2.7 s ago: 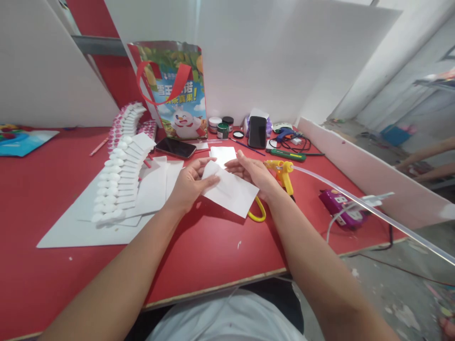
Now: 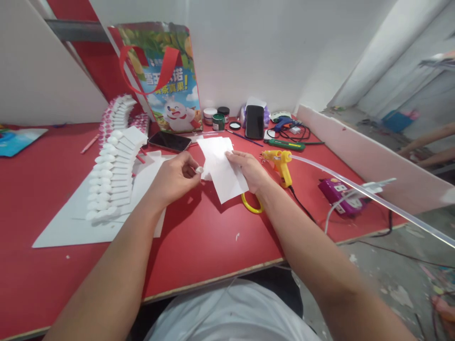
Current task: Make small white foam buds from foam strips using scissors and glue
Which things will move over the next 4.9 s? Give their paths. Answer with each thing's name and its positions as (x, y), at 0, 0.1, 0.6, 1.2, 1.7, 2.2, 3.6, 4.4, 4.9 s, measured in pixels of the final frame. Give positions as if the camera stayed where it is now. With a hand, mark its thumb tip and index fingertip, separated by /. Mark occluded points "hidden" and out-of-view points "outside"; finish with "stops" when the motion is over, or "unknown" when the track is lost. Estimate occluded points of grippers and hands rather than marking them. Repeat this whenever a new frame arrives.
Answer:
thin white foam strip: (223, 170) (227, 169) (232, 167) (232, 168) (231, 169) (222, 178) (221, 179) (223, 174) (226, 180)
small white foam bud: (199, 170) (196, 169) (194, 173) (191, 178) (188, 172) hidden hidden hidden hidden
left hand: (200, 174)/(196, 170) (197, 173)/(193, 170) (180, 180)/(192, 182) (194, 178)/(196, 176) (187, 171)/(191, 173) (207, 152)/(209, 166) (210, 160)/(208, 165) (203, 161)/(206, 155) (199, 165)/(201, 162)
right hand: (222, 152)/(225, 156) (225, 149)/(228, 154) (229, 147)/(232, 153) (228, 149)/(233, 154) (227, 149)/(232, 153) (219, 167)/(227, 171) (215, 163)/(222, 162) (221, 158)/(225, 159) (226, 155)/(223, 157)

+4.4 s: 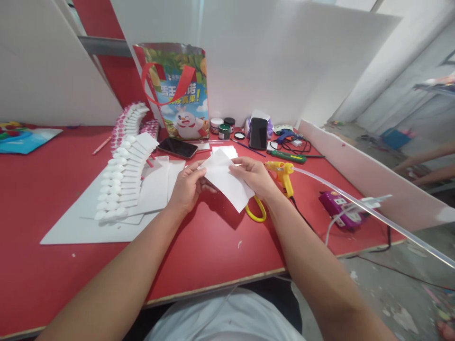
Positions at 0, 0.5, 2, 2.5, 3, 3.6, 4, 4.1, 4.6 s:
thin white foam strip: (227, 182) (230, 188) (233, 189) (234, 199) (235, 196) (238, 203) (221, 183) (220, 181) (225, 185)
left hand: (210, 169)/(212, 163) (205, 172)/(207, 170) (210, 173)/(211, 173) (213, 177)/(215, 175) (221, 176)/(218, 174) (219, 182)/(216, 180) (224, 180)/(217, 181) (224, 177)/(216, 185) (224, 183)/(220, 194)
right hand: (227, 167)/(230, 168) (232, 165)/(228, 166) (227, 184)/(222, 172) (216, 182)/(216, 182) (220, 178)/(222, 185) (217, 175)/(218, 186) (214, 183)/(226, 191) (217, 182)/(229, 190) (219, 184)/(227, 191)

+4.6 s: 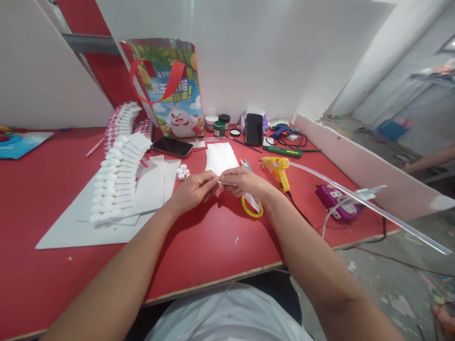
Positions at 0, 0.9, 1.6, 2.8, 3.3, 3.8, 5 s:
thin white foam strip: (220, 182) (216, 180) (213, 179) (239, 200) (234, 200) (233, 193) (233, 203)
left hand: (219, 180)/(216, 191) (218, 181)/(213, 191) (211, 176)/(210, 187) (216, 179)/(219, 186) (217, 174)/(221, 182) (216, 172)/(219, 175) (216, 177)/(219, 182)
right hand: (214, 182)/(223, 188) (219, 181)/(224, 190) (218, 181)/(219, 187) (220, 175)/(221, 179) (212, 169)/(218, 178) (218, 170)/(215, 172) (219, 179)/(221, 181)

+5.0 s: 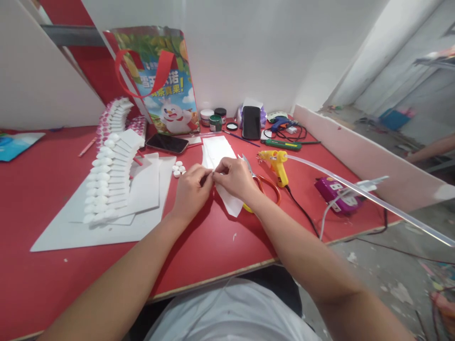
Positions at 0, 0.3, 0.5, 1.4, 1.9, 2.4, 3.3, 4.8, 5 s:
thin white foam strip: (230, 199) (232, 194) (231, 194) (230, 184) (234, 185) (223, 181) (221, 187) stops
left hand: (211, 173)/(215, 178) (212, 172)/(217, 173) (211, 172)/(219, 172) (208, 166)/(211, 167) (209, 167)/(213, 169) (207, 165)/(210, 167) (210, 165)/(212, 168) stops
right hand: (216, 175)/(218, 177) (214, 171)/(217, 173) (214, 170)/(217, 173) (220, 155)/(212, 171) (213, 162)/(211, 170) (208, 166)/(214, 173) stops

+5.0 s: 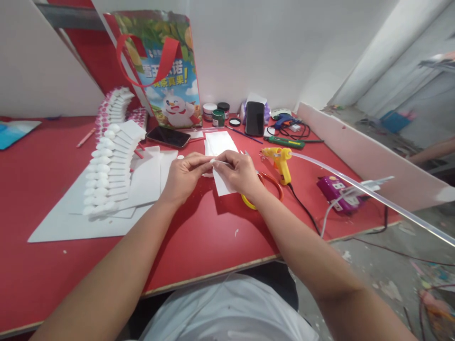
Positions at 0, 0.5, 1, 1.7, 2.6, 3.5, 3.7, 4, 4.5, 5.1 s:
thin white foam strip: (223, 181) (225, 177) (232, 175) (212, 161) (228, 174) (213, 161) (211, 159) (215, 160) (216, 163) (222, 174)
right hand: (214, 163)/(215, 168) (225, 142)/(219, 163) (217, 154)/(215, 164) (213, 161)/(218, 169) (222, 147)/(214, 165) (215, 162)/(221, 169) (215, 163)/(221, 171) (214, 161)/(219, 170) (214, 163)/(218, 170) (210, 159)/(217, 168)

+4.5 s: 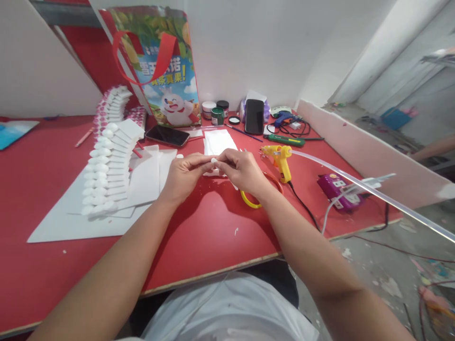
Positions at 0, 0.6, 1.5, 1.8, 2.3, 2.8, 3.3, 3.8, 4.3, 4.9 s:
thin white foam strip: (215, 162) (221, 173) (224, 168) (224, 168) (216, 159) (215, 156) (215, 159) (216, 159) (224, 165) (211, 156)
left hand: (217, 163)/(217, 161) (210, 157)/(212, 159) (214, 159)/(220, 161) (212, 158)/(218, 160) (213, 157)/(217, 159) (212, 158)/(218, 152) (217, 160)/(219, 158) (214, 161)/(220, 160) (212, 158)/(218, 159) (210, 157)/(216, 156)
right hand: (213, 162)/(217, 169) (209, 157)/(217, 167) (219, 143)/(221, 162) (217, 150)/(211, 163) (208, 157)/(215, 166) (213, 155)/(216, 170) (211, 157)/(214, 170) (216, 160)/(216, 171) (222, 137)/(213, 164) (210, 156)/(211, 160)

